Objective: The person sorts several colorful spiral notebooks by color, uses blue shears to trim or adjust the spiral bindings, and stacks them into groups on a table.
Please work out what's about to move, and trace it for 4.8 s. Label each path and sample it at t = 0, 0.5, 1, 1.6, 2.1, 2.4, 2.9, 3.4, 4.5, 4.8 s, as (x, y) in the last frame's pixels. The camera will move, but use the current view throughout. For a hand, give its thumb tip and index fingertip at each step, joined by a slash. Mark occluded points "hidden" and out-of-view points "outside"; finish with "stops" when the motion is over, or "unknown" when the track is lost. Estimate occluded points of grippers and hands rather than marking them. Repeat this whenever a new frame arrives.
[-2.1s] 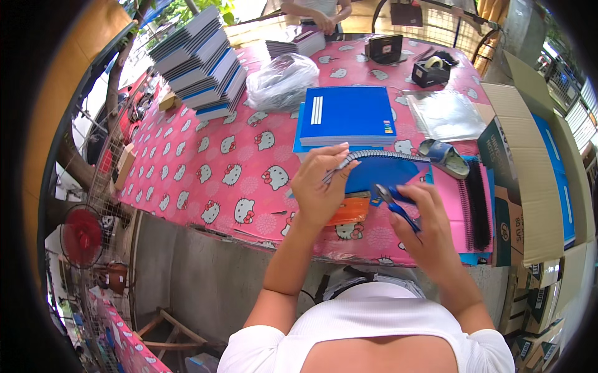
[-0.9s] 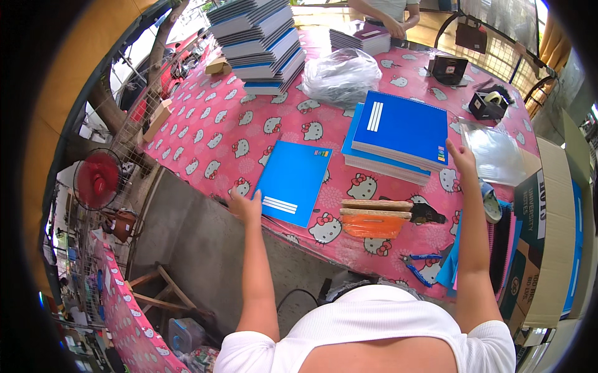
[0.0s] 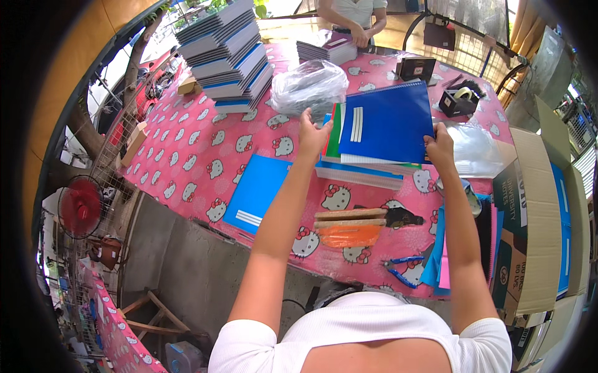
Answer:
dark blue spiral notebook: (387, 124) (381, 118) (375, 200) (389, 213) (380, 209) (380, 207) (381, 208) (374, 210) (360, 213) (355, 215)
blue and grey sandal: (470, 199) (470, 199) (470, 199) (470, 199) (470, 199) (470, 199) (470, 199) (470, 199) (418, 216) (432, 195)
black spiral coil: hidden hidden hidden hidden hidden (444, 229) (424, 234) (451, 244) (418, 239) (427, 239)
left hand: (331, 121)/(309, 109) (343, 123)/(331, 108) (317, 204)/(307, 182) (397, 230)/(401, 215) (399, 229)/(398, 221) (399, 230)/(398, 221) (400, 233)/(399, 224) (393, 235)/(397, 223) (391, 236)/(384, 227) (389, 235)/(381, 208)
right hand: (423, 136)/(428, 130) (409, 147)/(418, 127) (393, 219)/(392, 209) (490, 220)/(495, 223) (492, 219)/(499, 218) (442, 234)/(439, 222) (425, 239)/(421, 230) (414, 237)/(419, 225) (417, 218)/(416, 205) (418, 220)/(421, 194)

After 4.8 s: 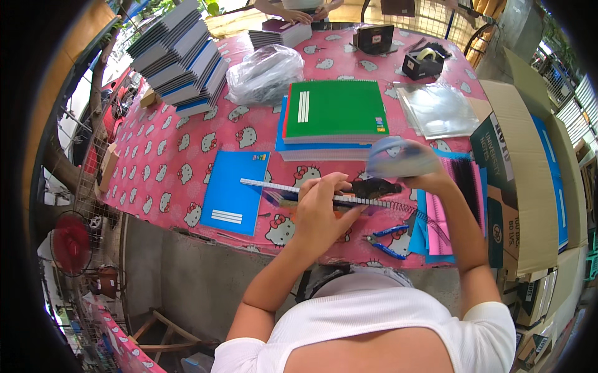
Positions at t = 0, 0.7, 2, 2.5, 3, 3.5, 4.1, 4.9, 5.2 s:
dark blue spiral notebook: (297, 194) (326, 197) (319, 195) (323, 192) (382, 185) (309, 175) (230, 199) stops
green spiral notebook: (335, 110) (335, 110) (335, 110) (335, 110) (335, 110) (335, 110) (337, 111) (318, 190) (303, 203)
blue-handled shears: (385, 241) (385, 241) (385, 241) (377, 244) (372, 212) (370, 238) (377, 245) stops
blue and grey sandal: (400, 159) (358, 161) (379, 80) (406, 140) stops
black spiral coil: (402, 207) (381, 197) (330, 181) (324, 176) (379, 167) (309, 143) hidden hidden hidden
left hand: (361, 209)/(346, 183) (313, 199)/(296, 186) (258, 183)/(251, 171) (262, 171)/(259, 164) (350, 182)/(350, 170) (225, 157)/(218, 153) (264, 170)/(252, 153) (263, 196)/(241, 170) (362, 224)/(358, 176)
right hand: (391, 188)/(390, 161) (353, 184)/(341, 159) (370, 111)/(384, 101) (379, 249)/(384, 231) (369, 226)/(384, 193) (365, 249)/(371, 231) (378, 122)/(387, 122) (371, 198)/(365, 187) (368, 226)/(358, 218)

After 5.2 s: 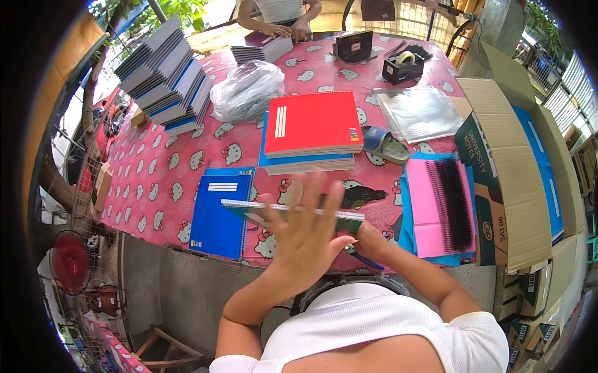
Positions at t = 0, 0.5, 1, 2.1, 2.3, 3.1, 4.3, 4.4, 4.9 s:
green spiral notebook: (285, 215) (280, 213) (278, 215) (280, 216) (276, 219) (279, 214) (311, 213) (315, 216) (330, 220)
blue and grey sandal: (385, 145) (385, 145) (385, 145) (385, 145) (385, 145) (414, 187) (320, 181) (342, 179) (339, 177)
black spiral coil: hidden (433, 171) (384, 221) (389, 219) (390, 221) (380, 220) (370, 212) stops
left hand: (341, 233)/(331, 187) (349, 216)/(343, 210) (352, 224)/(344, 218) (347, 226)/(344, 216) (343, 230)/(341, 221) (342, 227)/(332, 219) (303, 218)/(285, 203) (294, 217)/(274, 206) (295, 219)/(282, 207)
right hand: (354, 234)/(344, 226) (432, 173)/(432, 165) (367, 226)/(364, 212) (369, 227)/(370, 214) (367, 234)/(362, 222) (379, 207)/(371, 179) (345, 193)/(328, 171) (337, 196)/(322, 174) (341, 203)/(323, 177)

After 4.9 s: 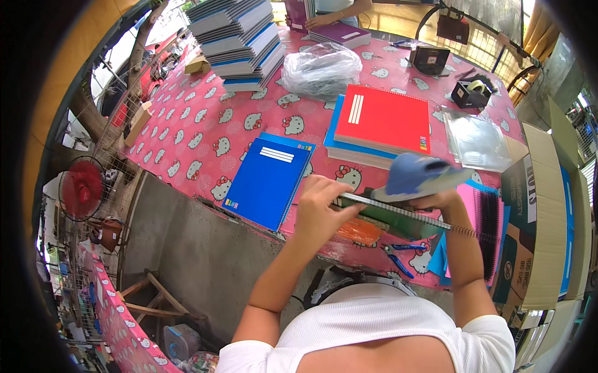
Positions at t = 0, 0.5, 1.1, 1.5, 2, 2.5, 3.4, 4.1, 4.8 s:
green spiral notebook: (385, 217) (388, 212) (380, 206) (381, 206) (384, 202) (419, 187) (271, 177) stops
red spiral notebook: (384, 119) (384, 119) (384, 119) (384, 119) (384, 119) (384, 119) (384, 119) (398, 112) (349, 203)
blue-handled shears: (400, 256) (400, 256) (400, 256) (400, 256) (397, 256) (432, 226) (399, 254) stops
blue and grey sandal: (419, 178) (385, 179) (373, 164) (405, 177) (417, 192) stops
black spiral coil: (430, 221) (417, 214) (396, 204) (384, 199) (395, 186) (440, 180) hidden hidden hidden
left hand: (357, 206)/(350, 191) (352, 202)/(347, 188) (326, 189)/(317, 171) (322, 183)/(321, 173) (342, 172)/(336, 163) (408, 192)/(412, 186) (212, 198)/(211, 199) (347, 170)/(321, 143) (323, 213)/(289, 189)
right hand: (402, 203)/(391, 174) (392, 200)/(380, 170) (372, 187)/(358, 162) (414, 199)/(420, 185) (400, 263)/(406, 248) (418, 235)/(435, 210) (427, 156)/(434, 154) (437, 130)/(445, 127) (393, 222)/(402, 206)

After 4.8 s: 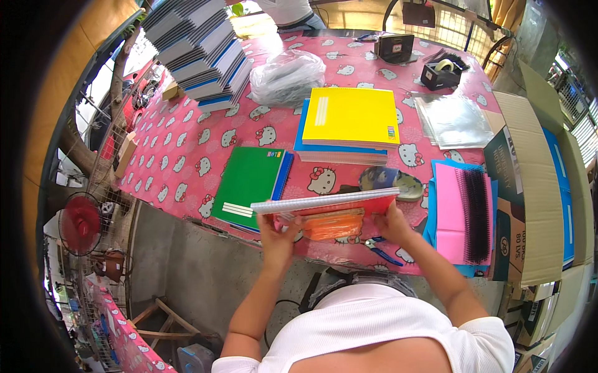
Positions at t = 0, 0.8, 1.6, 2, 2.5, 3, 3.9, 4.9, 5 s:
red spiral notebook: (327, 202) (315, 199) (315, 200) (310, 205) (313, 208) (319, 205) (354, 213) (347, 202) (347, 202)
blue and grey sandal: (392, 183) (392, 183) (392, 183) (392, 183) (425, 174) (440, 183) (412, 168) (333, 163) (346, 154)
black spiral coil: hidden hidden (405, 208) (409, 216) (411, 225) (413, 220) (394, 214) (376, 196) (371, 196)
left hand: (299, 216)/(265, 198) (388, 205)/(384, 195) (382, 211)/(380, 199) (379, 219)/(378, 210) (377, 223)/(368, 212) (378, 219)/(371, 202) (344, 208)/(329, 196) (306, 197)/(286, 182) (299, 194)/(283, 179)
right hand: (374, 215)/(381, 198) (443, 186)/(445, 176) (403, 211)/(406, 206) (392, 218)/(396, 209) (403, 194)/(400, 173) (420, 205)/(414, 182) (388, 195)/(380, 170) (353, 177)/(343, 157) (335, 185)/(321, 165)

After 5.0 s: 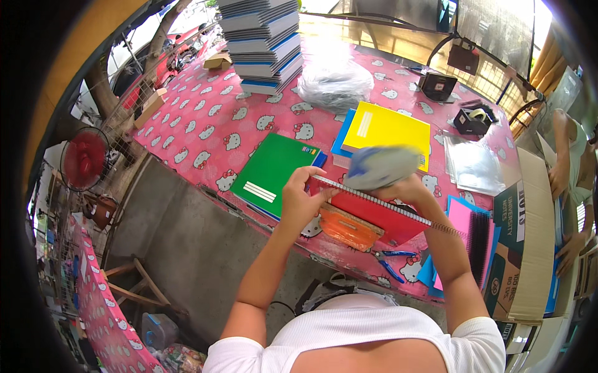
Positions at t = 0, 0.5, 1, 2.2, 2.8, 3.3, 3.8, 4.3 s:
red spiral notebook: (374, 210) (359, 204) (374, 206) (430, 214) (229, 157) (273, 171) (284, 162) (284, 162)
yellow spiral notebook: (389, 132) (389, 132) (389, 132) (389, 132) (389, 132) (393, 135) (407, 130) (379, 172)
blue-handled shears: (391, 262) (391, 262) (391, 262) (424, 245) (403, 263) stops
blue and grey sandal: (383, 167) (336, 166) (411, 198) hidden (408, 211) stops
black spiral coil: (397, 209) (366, 209) (376, 192) (436, 203) (249, 166) hidden hidden hidden
left hand: (332, 191)/(321, 173) (313, 183)/(309, 163) (316, 172)/(317, 165) (404, 208)/(408, 209) (161, 73)/(159, 63) (312, 178)/(301, 157) (344, 151)/(328, 131) (331, 176)/(325, 159)
right hand: (366, 192)/(359, 170) (348, 190)/(341, 167) (414, 224)/(422, 213) (433, 242)/(414, 238) (415, 225)/(422, 216) (408, 154)/(417, 159) (421, 150)/(436, 147) (405, 204)/(412, 183)

